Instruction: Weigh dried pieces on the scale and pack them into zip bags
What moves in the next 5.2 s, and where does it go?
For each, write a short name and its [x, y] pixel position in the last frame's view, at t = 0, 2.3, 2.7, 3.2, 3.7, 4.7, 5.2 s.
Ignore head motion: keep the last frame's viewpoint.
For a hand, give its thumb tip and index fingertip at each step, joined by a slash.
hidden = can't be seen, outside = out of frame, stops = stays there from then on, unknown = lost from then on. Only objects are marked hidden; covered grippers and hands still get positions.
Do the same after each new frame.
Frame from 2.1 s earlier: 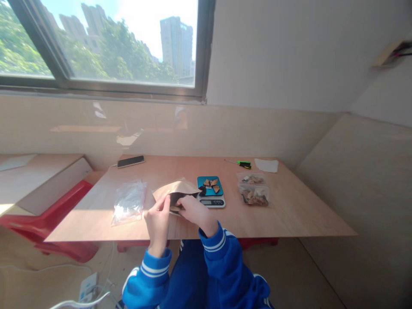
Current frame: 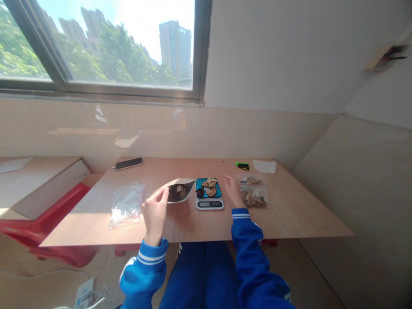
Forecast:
brown paper pouch with red label: [174, 191] [171, 175] stops
clear zip bag with red seal: hidden [129, 202] [148, 196] [182, 209] [181, 214] [170, 223] [184, 205]
left hand: [167, 190]/[167, 188] [140, 206]/[140, 203] [158, 213]/[154, 202] [187, 230]/[186, 216] [165, 222]/[164, 219] [163, 222]/[163, 223] [178, 203]/[176, 199]

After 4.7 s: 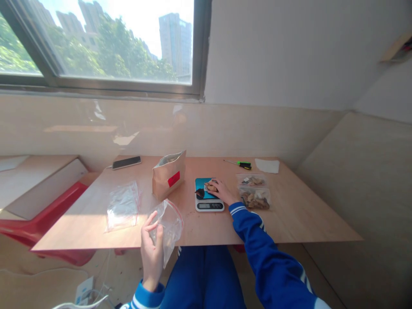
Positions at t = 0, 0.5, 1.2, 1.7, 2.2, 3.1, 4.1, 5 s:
clear zip bag with red seal: [167, 227] [183, 208] [185, 211] [184, 209] [184, 209] [185, 207] [198, 221] [199, 228]
handful of tan dried pieces: [210, 186] [205, 188] [193, 193] [185, 209] [185, 209] [185, 211] [202, 231] [202, 243]
dark dried piece: [200, 193] [200, 193] [203, 192] [205, 191] [203, 179] [182, 200] hidden hidden
left hand: [160, 227]/[160, 228] [176, 207]/[174, 202] [182, 202]/[180, 203] [169, 203]/[169, 199] [170, 203]/[169, 202] [170, 204]/[172, 196] [179, 210]/[179, 211] [174, 212]/[173, 215]

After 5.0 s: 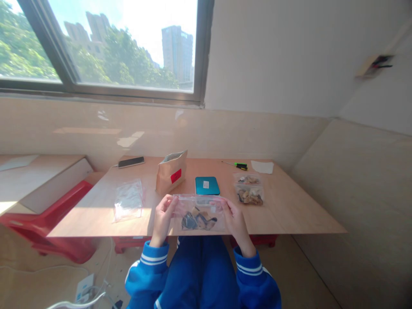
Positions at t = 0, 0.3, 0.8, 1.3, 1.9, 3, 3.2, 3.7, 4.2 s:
left hand: [178, 199]/[177, 203] [177, 200]/[176, 204] [178, 195]/[181, 196] [185, 198]/[184, 200] [185, 198]/[186, 199] [192, 202]/[193, 202] [193, 202]/[192, 201] [195, 204]/[194, 204] [197, 205]/[197, 206]
right hand: [222, 200]/[214, 199] [225, 200]/[217, 203] [222, 198]/[214, 193] [223, 199]/[218, 200] [217, 199]/[212, 195] [209, 201]/[207, 200] [207, 200]/[206, 202] [202, 205]/[201, 201] [202, 204]/[201, 207]

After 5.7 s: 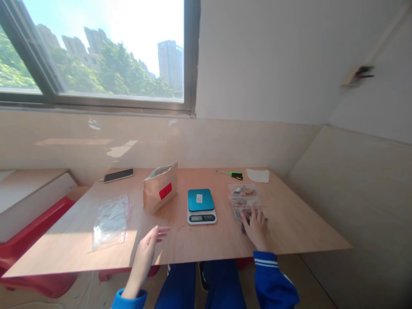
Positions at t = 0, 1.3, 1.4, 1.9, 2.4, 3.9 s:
brown paper pouch with red label: [160, 189] [167, 211] [168, 211] [170, 221] [169, 221] [155, 184]
left hand: [158, 226]/[167, 231] [161, 213]/[163, 205] [169, 222]/[171, 213] [174, 242]/[180, 229] [170, 231]/[174, 222] [143, 187]/[138, 182]
right hand: [245, 213]/[253, 205] [176, 229]/[169, 232] [171, 225]/[168, 225] unknown

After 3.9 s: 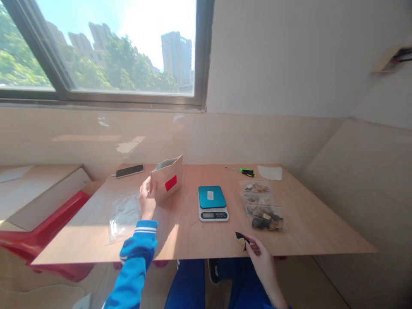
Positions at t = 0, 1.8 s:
black and tan dried piece: [241, 240] [212, 200]
left hand: [156, 183]/[150, 178] [144, 187]/[146, 179]
right hand: [245, 242]/[242, 237] [224, 182]/[222, 183]

